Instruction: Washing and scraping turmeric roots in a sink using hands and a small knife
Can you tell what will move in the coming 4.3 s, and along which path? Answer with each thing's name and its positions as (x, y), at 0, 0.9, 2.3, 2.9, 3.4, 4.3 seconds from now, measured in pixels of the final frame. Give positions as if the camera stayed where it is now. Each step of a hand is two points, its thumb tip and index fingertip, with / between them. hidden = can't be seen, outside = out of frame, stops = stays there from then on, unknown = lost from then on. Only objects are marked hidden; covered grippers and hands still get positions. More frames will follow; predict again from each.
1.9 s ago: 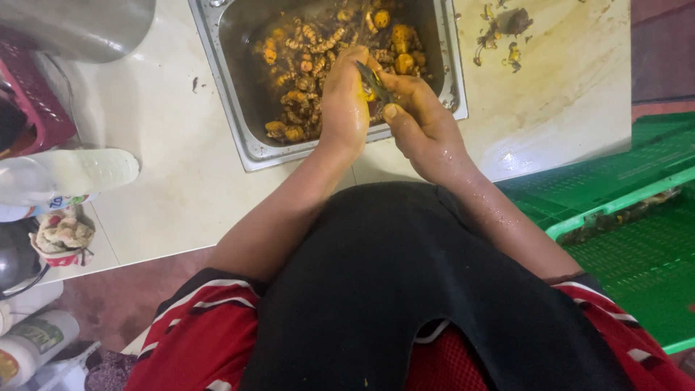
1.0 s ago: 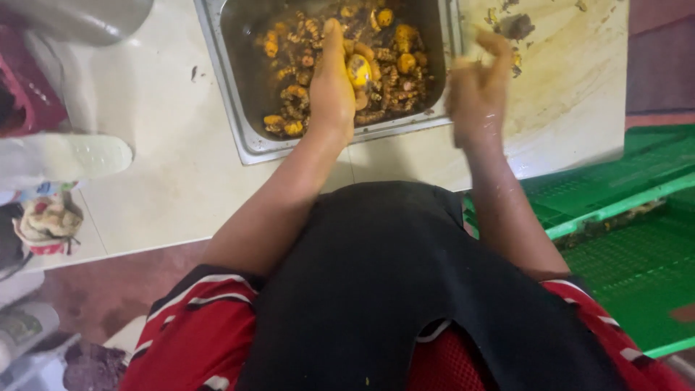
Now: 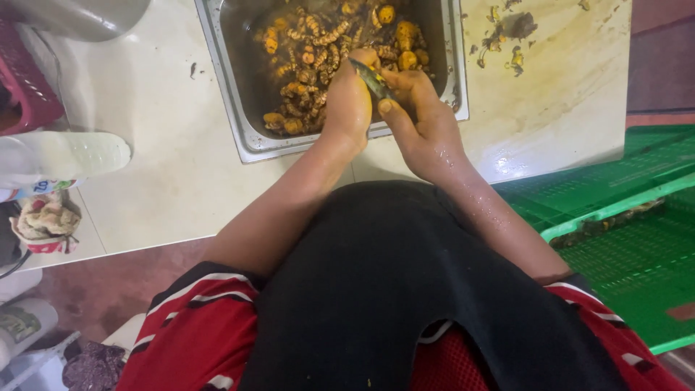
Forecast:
small knife: (383, 93) (385, 92) (531, 73) stops
left hand: (370, 59)/(370, 74) (367, 79)/(370, 94) (396, 46)/(384, 41) (324, 85)/(293, 24) outside (316, 25)/(317, 10)
right hand: (388, 104)/(387, 76) (390, 95)/(396, 94) (517, 73)/(521, 63) (521, 71)/(520, 60) stops

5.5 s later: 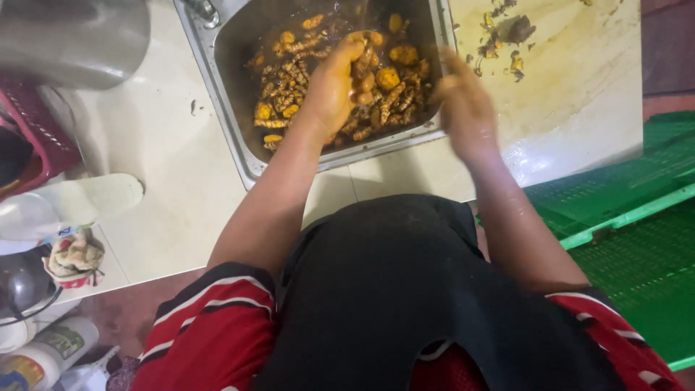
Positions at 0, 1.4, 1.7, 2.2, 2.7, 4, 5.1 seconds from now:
small knife: (443, 85) (436, 112) (494, 85) (402, 98) (398, 104) (401, 107) (476, 83)
knobby turmeric root: (365, 67) (373, 87) (367, 81) (382, 72) (381, 80) (390, 81) (384, 80)
left hand: (359, 45)/(379, 43) (367, 114)/(386, 57) (349, 75)/(379, 69) (380, 84)/(384, 64) (382, 93)/(388, 80) (390, 91)/(399, 62) (377, 84)/(383, 52)
right hand: (446, 94)/(439, 47) (433, 96)/(413, 70) (494, 78)/(497, 46) (409, 111)/(405, 58) (403, 115)/(396, 75) (411, 121)/(403, 72) (479, 80)/(481, 56)

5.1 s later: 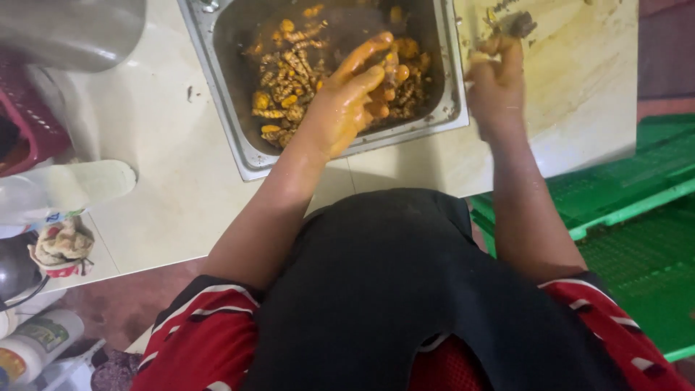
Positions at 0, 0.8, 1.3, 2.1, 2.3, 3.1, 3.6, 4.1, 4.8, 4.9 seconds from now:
small knife: (478, 76) (407, 92) (408, 86) (453, 78) (410, 88) (486, 49) (407, 85) (450, 73) (462, 70) (443, 70)
knobby turmeric root: (388, 70) (390, 66) (393, 70) (397, 68) (405, 63) (394, 68) (398, 58) (392, 52) (375, 15) (382, 23)
left hand: (380, 74)/(387, 41) (383, 64)/(386, 42) (389, 72)/(388, 62) (391, 77)/(393, 56) (397, 77)/(400, 54) (380, 74)/(384, 65) (387, 68)/(398, 45) (375, 45)/(397, 49) outside/(389, 14) outside/(390, 24)
right hand: (481, 73)/(484, 49) (412, 106)/(411, 57) (414, 98)/(412, 71) (454, 80)/(464, 31) (420, 101)/(421, 48) (491, 56)/(493, 30) (413, 96)/(414, 48) (448, 71)/(452, 37) (467, 80)/(469, 48) (446, 78)/(448, 44)

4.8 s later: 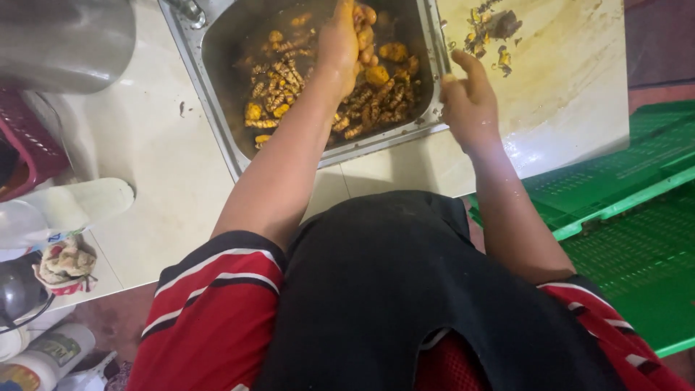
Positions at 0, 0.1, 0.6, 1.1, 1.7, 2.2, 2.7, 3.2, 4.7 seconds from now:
small knife: (447, 74) (429, 75) (380, 75) (382, 77) (491, 67) (501, 81) (501, 83) (504, 74) (433, 80)
knobby turmeric root: (359, 24) (366, 31) (369, 52) (367, 68) hidden hidden hidden hidden hidden
ridged turmeric root: hidden hidden hidden hidden hidden hidden hidden (352, 39) (375, 60)
left hand: outside/(373, 22) outside/(374, 32) (363, 21)/(385, 51) (358, 54)/(366, 84) (359, 19)/(358, 40) unknown
right hand: (453, 83)/(453, 52) (431, 82)/(432, 49) (388, 86)/(383, 32) (392, 88)/(382, 49) (502, 46)/(503, 18) (520, 57)/(495, 82) (521, 57)/(501, 69) (520, 61)/(514, 46) (425, 70)/(421, 23)

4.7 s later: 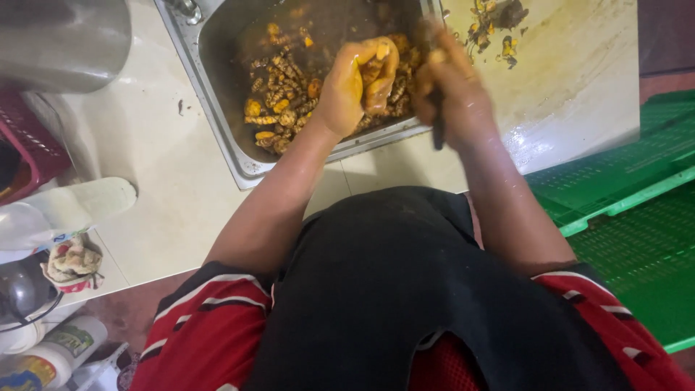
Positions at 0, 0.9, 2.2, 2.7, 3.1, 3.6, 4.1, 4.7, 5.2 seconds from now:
small knife: (437, 81) (391, 63) (489, 59) (388, 47) (424, 38) (391, 60) (383, 57) (392, 67) (379, 66)
ridged turmeric root: (376, 63) (374, 51) (356, 18) (372, 32) (376, 39) (380, 16) (373, 29) (377, 20) (370, 28)
left hand: (371, 46)/(383, 77) (371, 49)/(376, 66) (351, 6)/(360, 15) (369, 22)/(379, 34) (367, 29)/(386, 17) outside (368, 14)/(385, 13) (363, 7)/(381, 14) (359, 14)/(379, 19)
right hand: (428, 72)/(424, 21) (397, 74)/(393, 33) (493, 49)/(516, 8) (395, 57)/(388, 11) (427, 50)/(429, 2) (403, 69)/(400, 21) (393, 70)/(383, 34) (402, 77)/(398, 30) (385, 77)/(378, 50)

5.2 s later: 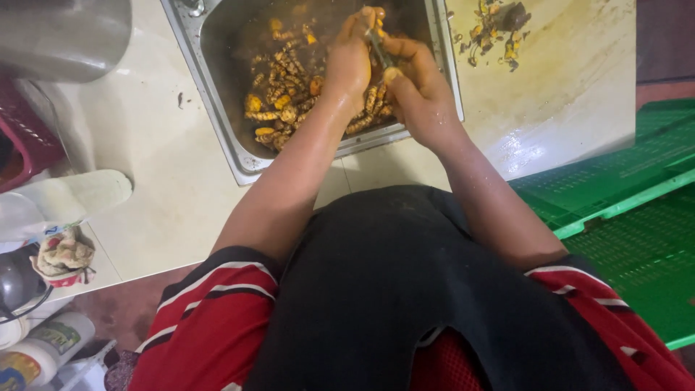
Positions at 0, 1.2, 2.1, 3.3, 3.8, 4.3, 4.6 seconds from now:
small knife: (386, 63) (475, 66) (389, 38) (388, 48) (524, 56) (536, 65) (536, 74)
ridged turmeric root: (376, 26) (366, 12) (381, 3) (385, 21) hidden hidden hidden
left hand: (366, 12)/(385, 18) outside outside outside/(389, 14) unknown
right hand: (391, 75)/(385, 47) (475, 55)/(494, 9) (392, 52)/(391, 15) (395, 62)/(392, 36) (532, 37)/(543, 10) (549, 56)/(542, 50) (551, 60)/(541, 55)

